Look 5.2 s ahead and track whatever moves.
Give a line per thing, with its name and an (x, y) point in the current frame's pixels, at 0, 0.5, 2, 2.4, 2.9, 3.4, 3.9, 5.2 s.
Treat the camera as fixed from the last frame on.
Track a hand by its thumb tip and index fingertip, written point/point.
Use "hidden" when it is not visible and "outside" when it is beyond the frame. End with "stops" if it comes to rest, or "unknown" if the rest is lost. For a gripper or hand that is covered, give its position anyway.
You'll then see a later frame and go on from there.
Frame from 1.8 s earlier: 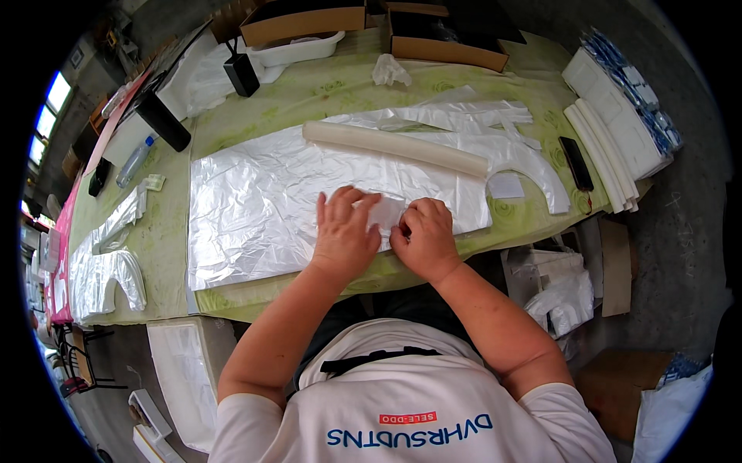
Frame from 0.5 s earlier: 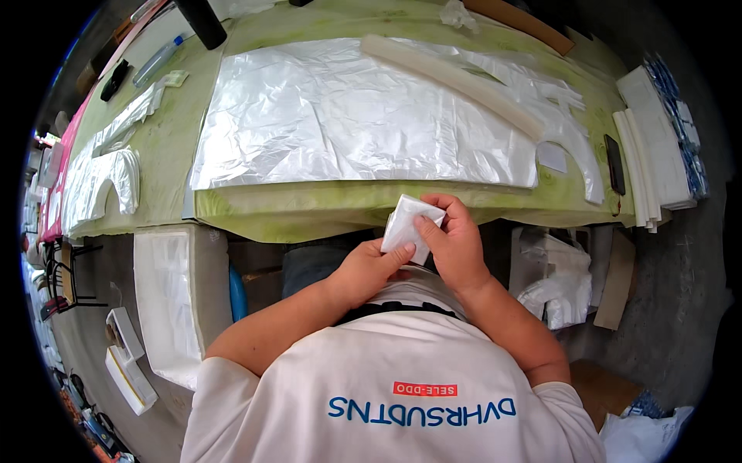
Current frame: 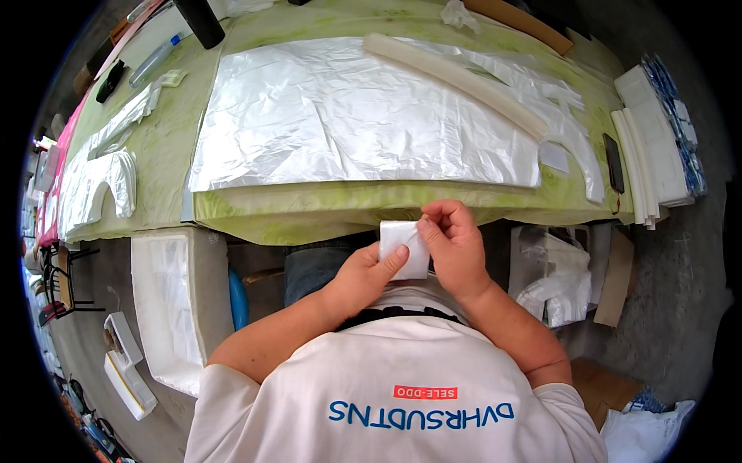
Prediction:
cream plastic tube: (461, 79) (461, 79) (461, 79) (461, 79) (461, 79) (461, 79) (459, 131) (443, 120)
folded white plastic bag: (405, 248) (375, 240) (384, 236) (148, 274) (184, 293) hidden hidden hidden
left hand: (402, 246)/(415, 252) (360, 217)/(387, 222) (364, 249)/(369, 243) (145, 281)/(146, 274) (168, 292)/(170, 288) (163, 257)/(157, 247) (360, 175)/(372, 156) (500, 163)/(492, 154)
right hand: (418, 226)/(421, 210) (383, 254)/(390, 251) (403, 226)/(407, 212) (400, 231)/(399, 225) (388, 239)/(388, 232) (513, 136)/(522, 111) (459, 214)/(479, 172) (501, 231)/(504, 220)

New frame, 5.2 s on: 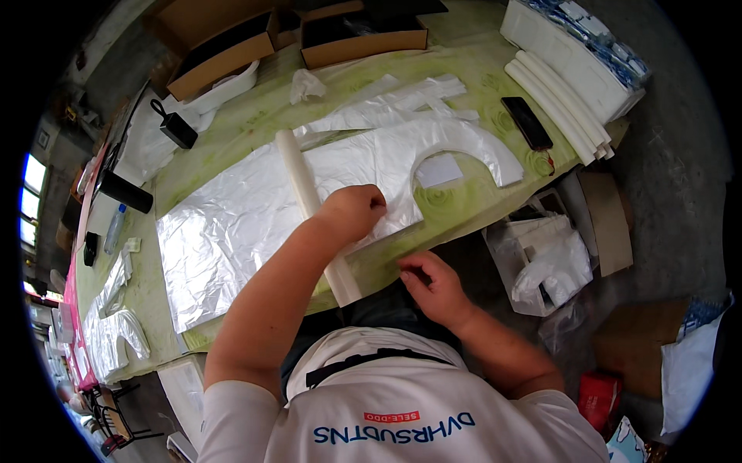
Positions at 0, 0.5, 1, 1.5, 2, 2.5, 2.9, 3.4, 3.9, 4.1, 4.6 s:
cream plastic tube: (313, 212) (313, 212) (313, 212) (313, 212) (313, 212) (313, 212) (313, 212) (313, 212) (303, 222) (295, 224) (292, 230)
thin white plastic bag: (377, 191) (381, 194) (387, 200) (387, 203) (367, 193) (394, 160) (339, 169) (310, 199) (303, 207) (293, 206) (296, 205)
left hand: (383, 213)/(376, 206) (371, 201)/(367, 199) (378, 211)/(374, 207) (383, 217)/(377, 210) (358, 200)/(351, 198) (391, 148)/(383, 145) (260, 151)/(261, 142) (226, 224)/(215, 199) (301, 253)/(284, 214) (297, 243)/(288, 209) (305, 241)/(285, 208)
right hand: (405, 277)/(404, 265) (391, 201)/(397, 182) (395, 214)/(404, 188) (390, 209)/(403, 184) (382, 206)/(374, 191) (393, 169)/(377, 137) (419, 146)/(437, 112) (443, 135)/(449, 121) (332, 248)/(323, 229) (315, 271)/(302, 256) (318, 224)/(310, 199)

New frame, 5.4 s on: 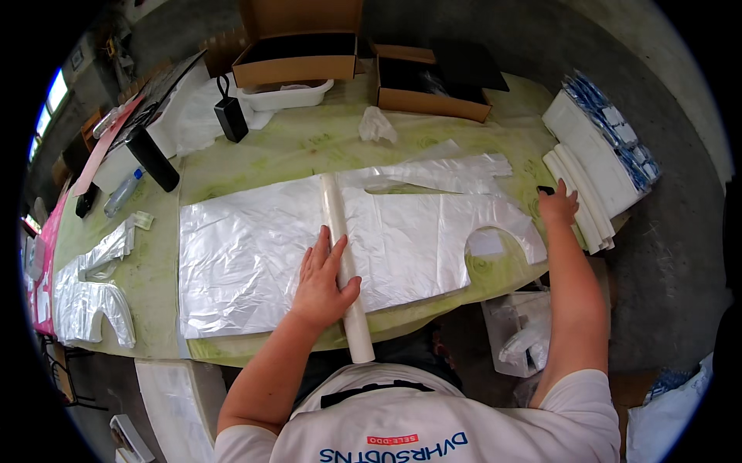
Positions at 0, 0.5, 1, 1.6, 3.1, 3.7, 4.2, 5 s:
cream plastic tube: (344, 264) (345, 263) (332, 245) (311, 263) (292, 312) (310, 329) (319, 315) (366, 311)
thin white plastic bag: (354, 241) (352, 236) (327, 242) (306, 245) (284, 292) (304, 310) (311, 295) (346, 287)
left hand: (355, 283)/(342, 238) (355, 279)/(344, 235) (340, 288)/(340, 258) (332, 290)/(336, 275) (288, 321)/(271, 291) (343, 374)/(294, 333) (334, 359)/(303, 324) (291, 215)/(283, 209)
right hand: (535, 190)/(554, 178) (370, 206)/(383, 183) (316, 312)/(302, 298) (301, 346)/(288, 339) (342, 353)/(332, 335) (330, 352)/(336, 356) (337, 347)/(326, 338) (392, 348)/(394, 323)

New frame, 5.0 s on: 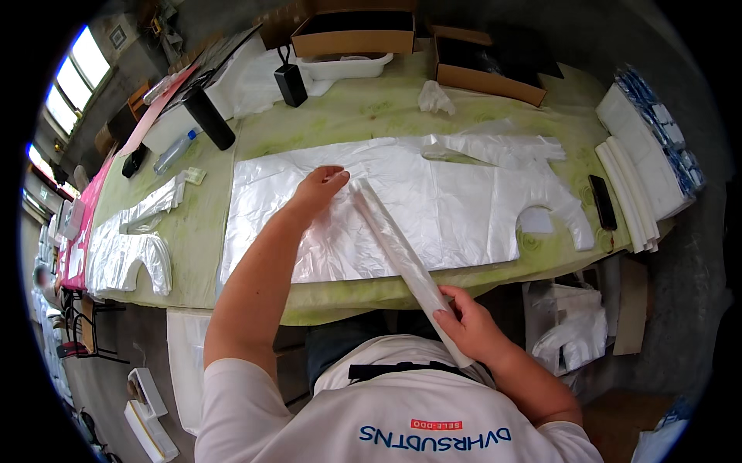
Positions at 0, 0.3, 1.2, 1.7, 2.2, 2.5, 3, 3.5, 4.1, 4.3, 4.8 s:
cream plastic tube: (414, 273) (412, 268) (494, 348) (444, 242) (429, 164) stops
thin white plastic bag: (397, 249) (393, 244) (383, 229) (385, 243) (382, 231) (386, 241) (389, 256) (387, 218) (387, 227) (390, 239) (395, 252)
left hand: (349, 175)/(340, 171) (354, 178)/(350, 181) (353, 166)/(350, 158) (380, 309)/(399, 252) (390, 304)/(406, 255) (390, 296)/(396, 237) (379, 278)/(397, 252) (379, 250)/(356, 208) (404, 262)/(391, 212) (400, 283)/(401, 232) (381, 260)/(382, 248)
right hand: (435, 316)/(440, 291) (430, 306)/(433, 282) (525, 403)/(526, 381) (510, 293)/(510, 258) (451, 230)/(436, 199) (419, 277)/(396, 258) (406, 276)/(398, 267) (399, 238)/(406, 227) (395, 239)/(405, 216) (403, 264)/(409, 240) (421, 257)/(416, 247)

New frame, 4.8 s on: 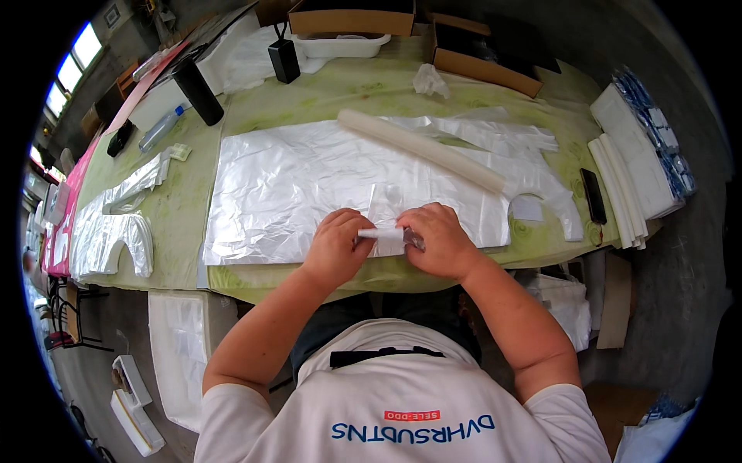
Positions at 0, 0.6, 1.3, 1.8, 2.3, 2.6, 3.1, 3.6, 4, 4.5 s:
cream plastic tube: (424, 148) (424, 148) (424, 148) (424, 148) (424, 148) (424, 148) (424, 148) (424, 148) (422, 137) (423, 187)
thin white plastic bag: (384, 233) (392, 217) (382, 251) (375, 314) (370, 313) (267, 318) (216, 386) (215, 381) hidden hidden
left hand: (369, 240)/(370, 228) (390, 234)/(392, 195) (376, 285)/(387, 284) (363, 294)/(365, 290) (363, 318)/(366, 312) (254, 332)/(256, 325) (219, 379)/(219, 374) (214, 375)/(212, 370) (202, 330)/(201, 329) (390, 249)/(397, 215)
right hand: (410, 238)/(405, 228) (401, 215)/(407, 215) (403, 251)/(397, 226) (381, 296)/(379, 280) (381, 297)/(381, 283) (380, 290)/(377, 282) (364, 301)/(361, 295) (400, 276)/(395, 271) (494, 202)/(494, 175) (443, 266)/(459, 228)

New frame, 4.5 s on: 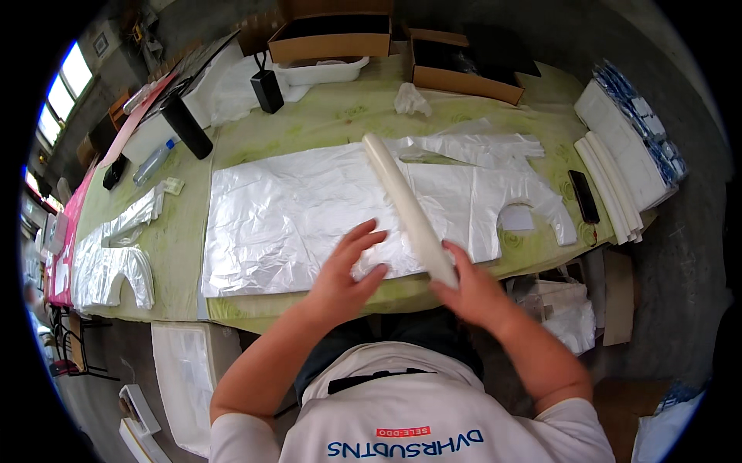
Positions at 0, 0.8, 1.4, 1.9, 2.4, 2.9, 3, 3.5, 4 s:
cream plastic tube: (408, 208) (394, 229) (394, 229) (394, 229) (394, 229) (394, 229) (394, 229) (388, 233) (341, 239)
thin white plastic bag: hidden (449, 204) (458, 222) (473, 181) (414, 191) (392, 214) (393, 215) (391, 215) (361, 213)
left hand: (379, 272)/(382, 239) (469, 254)/(469, 234) (455, 229)/(450, 229) (475, 185)/(449, 176) (345, 166)/(335, 155) (349, 230)/(345, 189) (370, 239)/(364, 198) (386, 238)/(396, 211) (343, 252)/(345, 218)
right hand: (434, 284)/(447, 245) (439, 312)/(440, 284) (477, 282)/(483, 267) (474, 212)/(470, 181) (487, 203)/(504, 170) (517, 207)/(525, 197) (492, 227)/(498, 212) (405, 290)/(398, 274) (380, 216)/(385, 186)

